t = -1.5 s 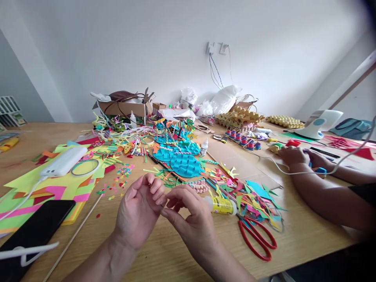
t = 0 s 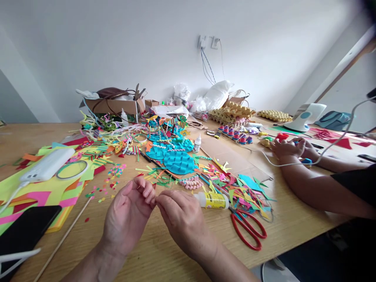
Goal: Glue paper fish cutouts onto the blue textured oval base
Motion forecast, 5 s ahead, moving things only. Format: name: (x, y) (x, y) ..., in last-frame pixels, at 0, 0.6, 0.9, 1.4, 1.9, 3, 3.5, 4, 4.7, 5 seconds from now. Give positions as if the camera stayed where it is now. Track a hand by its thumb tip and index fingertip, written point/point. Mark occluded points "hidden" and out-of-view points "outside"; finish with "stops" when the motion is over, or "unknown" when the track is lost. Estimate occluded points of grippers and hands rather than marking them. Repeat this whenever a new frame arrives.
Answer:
green paper fish with black dots: (128, 221) (128, 221) (128, 221) (128, 221) (128, 221) (128, 221) (128, 221) (128, 221) (128, 227) (135, 214)
left hand: (139, 184)/(140, 190) (137, 184)/(140, 189) (139, 184)/(142, 189) (136, 188)/(145, 193) (133, 185)/(138, 188) (135, 192)/(148, 191) (118, 192)/(118, 185) (126, 219)/(136, 207) (127, 206)/(133, 208) (132, 198)/(134, 206)
right hand: (160, 204)/(154, 206) (157, 208)/(163, 203) (158, 203)/(159, 207) (164, 202)/(168, 207) (170, 195)/(167, 201) (158, 206)/(161, 203) (176, 222)/(193, 239) (177, 260)/(169, 263) (173, 256)/(166, 260) (171, 249)/(166, 249)

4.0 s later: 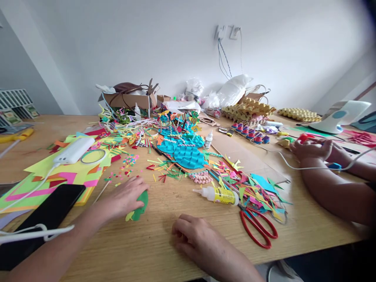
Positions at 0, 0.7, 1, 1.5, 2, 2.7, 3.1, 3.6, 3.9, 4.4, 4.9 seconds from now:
green paper fish with black dots: (142, 204) (141, 210) (148, 198) (168, 201) (169, 203) (171, 211) (168, 199) (170, 199) (169, 204) (169, 211) (170, 203)
left hand: (139, 203)/(148, 194) (140, 192)/(145, 194) (145, 185)/(146, 192) (143, 205)/(154, 206) (150, 202)/(159, 205) (167, 199)/(167, 204) (155, 197)/(164, 203) (167, 199)/(167, 199) (164, 204)/(170, 205) (157, 208)/(167, 216) (157, 197)/(163, 197)
right hand: (185, 243)/(178, 245) (181, 239)/(174, 242) (180, 233)/(175, 232) (177, 221)/(174, 199) (178, 212)/(176, 203) (178, 197)/(176, 198) (180, 203)/(180, 192) (175, 204)/(175, 209) (179, 206)/(178, 208) (180, 208)/(181, 197) (181, 202)/(180, 197)

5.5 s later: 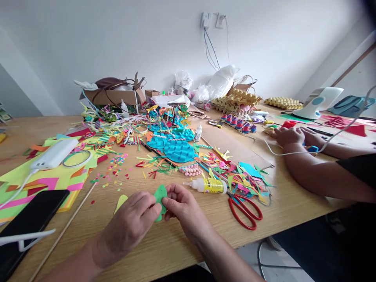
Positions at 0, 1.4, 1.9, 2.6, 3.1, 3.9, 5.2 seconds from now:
green paper fish with black dots: (160, 201) (164, 208) stops
glue bottle with yellow label: (210, 186) (210, 181) (195, 197) (194, 182) (176, 185) (168, 185) (165, 186)
left hand: (152, 209)/(160, 210) (147, 212)/(166, 214) (166, 196)/(172, 178) (169, 189)/(177, 180) (156, 212)/(166, 215) (160, 217)/(168, 215) (160, 217)/(168, 216)
right hand: (161, 197)/(164, 196) (211, 189)/(207, 178) (198, 209)/(198, 192) (189, 191)/(188, 178) (170, 196)/(174, 185) (162, 197)/(169, 186) (158, 195)/(166, 188)

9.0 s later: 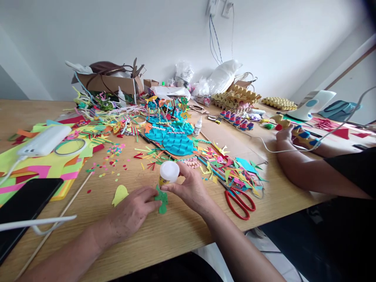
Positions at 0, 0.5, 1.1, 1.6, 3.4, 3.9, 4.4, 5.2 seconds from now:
glue bottle with yellow label: (168, 175) (167, 180) (168, 176) (168, 178) (169, 175) (167, 178) (170, 178) (190, 171)
left hand: (154, 203)/(165, 206) (157, 205)/(162, 206) (156, 205)/(164, 206) (155, 205)/(164, 206) (155, 203)/(164, 207) (156, 205)/(164, 207) (156, 206)/(165, 206) (144, 198)/(159, 202)
right hand: (158, 187)/(169, 179) (158, 193)/(166, 180) (158, 188)/(169, 179) (157, 188)/(167, 180) (160, 187)/(169, 178) (158, 190)/(168, 181) (160, 189)/(170, 180) (192, 170)/(190, 162)

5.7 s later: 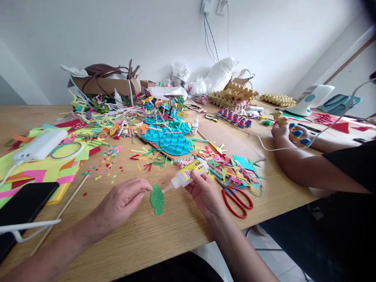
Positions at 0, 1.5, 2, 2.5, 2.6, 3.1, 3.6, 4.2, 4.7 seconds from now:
glue bottle with yellow label: (189, 173) (192, 192) (190, 193) (187, 197) (187, 197) (187, 200) stops
left hand: (143, 191)/(153, 192) (177, 200)/(182, 187) (136, 205)/(159, 206) (142, 205)/(158, 207) stops
right hand: (192, 169)/(189, 168) (191, 200)/(190, 190) (190, 203)/(187, 191) (187, 204)/(184, 192) (187, 206)/(185, 193) (190, 210)/(189, 196) (187, 211)/(190, 201) (184, 214)/(185, 197) (189, 211)/(184, 197)

